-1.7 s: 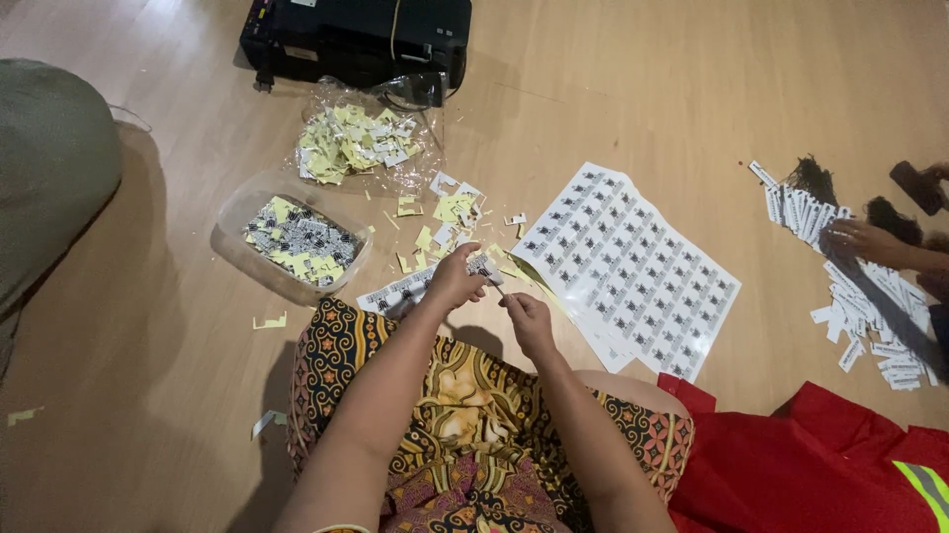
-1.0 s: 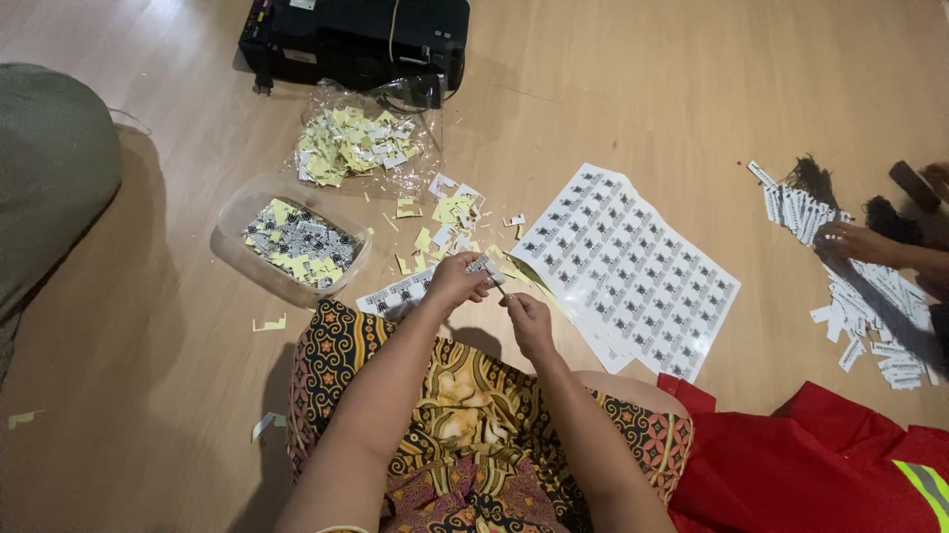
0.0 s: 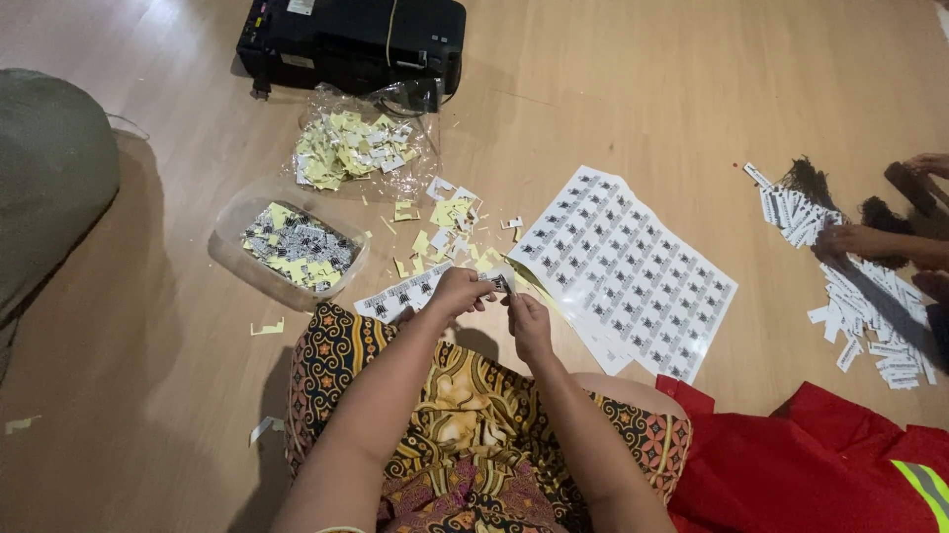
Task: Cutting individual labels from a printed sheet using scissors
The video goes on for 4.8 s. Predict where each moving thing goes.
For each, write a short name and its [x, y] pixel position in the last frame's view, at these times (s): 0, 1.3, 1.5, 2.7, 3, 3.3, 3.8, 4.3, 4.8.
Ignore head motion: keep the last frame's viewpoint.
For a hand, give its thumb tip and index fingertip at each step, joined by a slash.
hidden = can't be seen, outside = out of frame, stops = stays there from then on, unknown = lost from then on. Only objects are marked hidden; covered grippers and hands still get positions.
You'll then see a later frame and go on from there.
small printed label piece: [497, 280] [500, 281] [500, 281] [485, 269] stops
left hand: [490, 291]/[484, 297] [496, 289]/[487, 295] [497, 288]/[486, 295] [492, 282]/[485, 264] [490, 281]/[482, 259] stops

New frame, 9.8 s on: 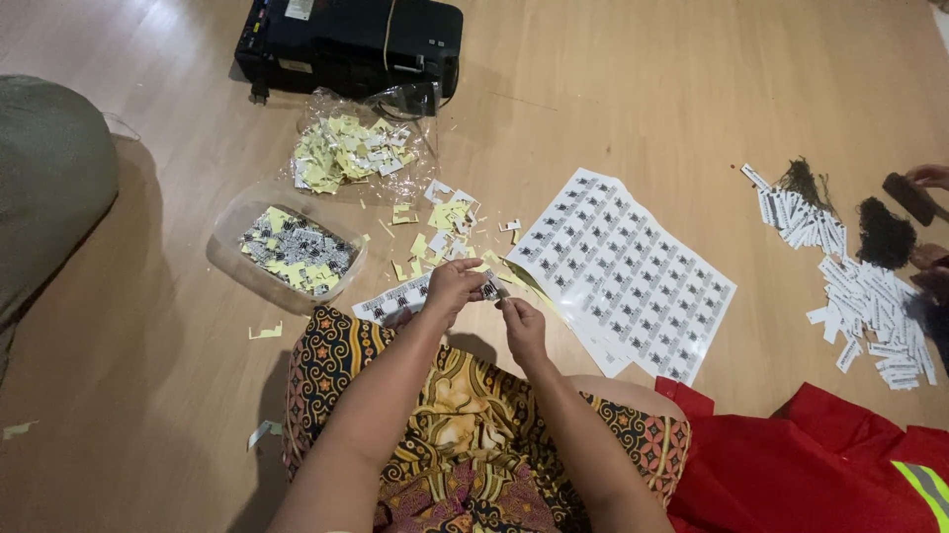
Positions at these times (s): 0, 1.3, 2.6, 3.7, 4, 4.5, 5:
left hand: [483, 277]/[476, 262] [486, 270]/[481, 269] [493, 285]/[490, 286] stops

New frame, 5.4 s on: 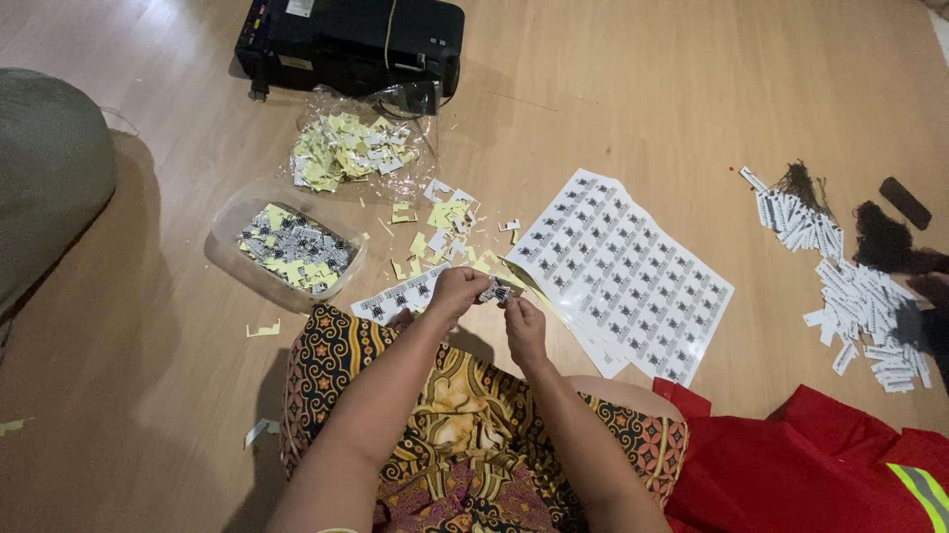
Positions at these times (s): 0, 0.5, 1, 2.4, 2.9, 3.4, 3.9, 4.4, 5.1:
left hand: [487, 284]/[489, 284] [487, 284]/[487, 283] [485, 282]/[485, 282] [487, 284]/[482, 258] [486, 286]/[481, 259] [487, 286]/[483, 261] [489, 287]/[485, 261] [491, 287]/[487, 262] [491, 289]/[491, 274]

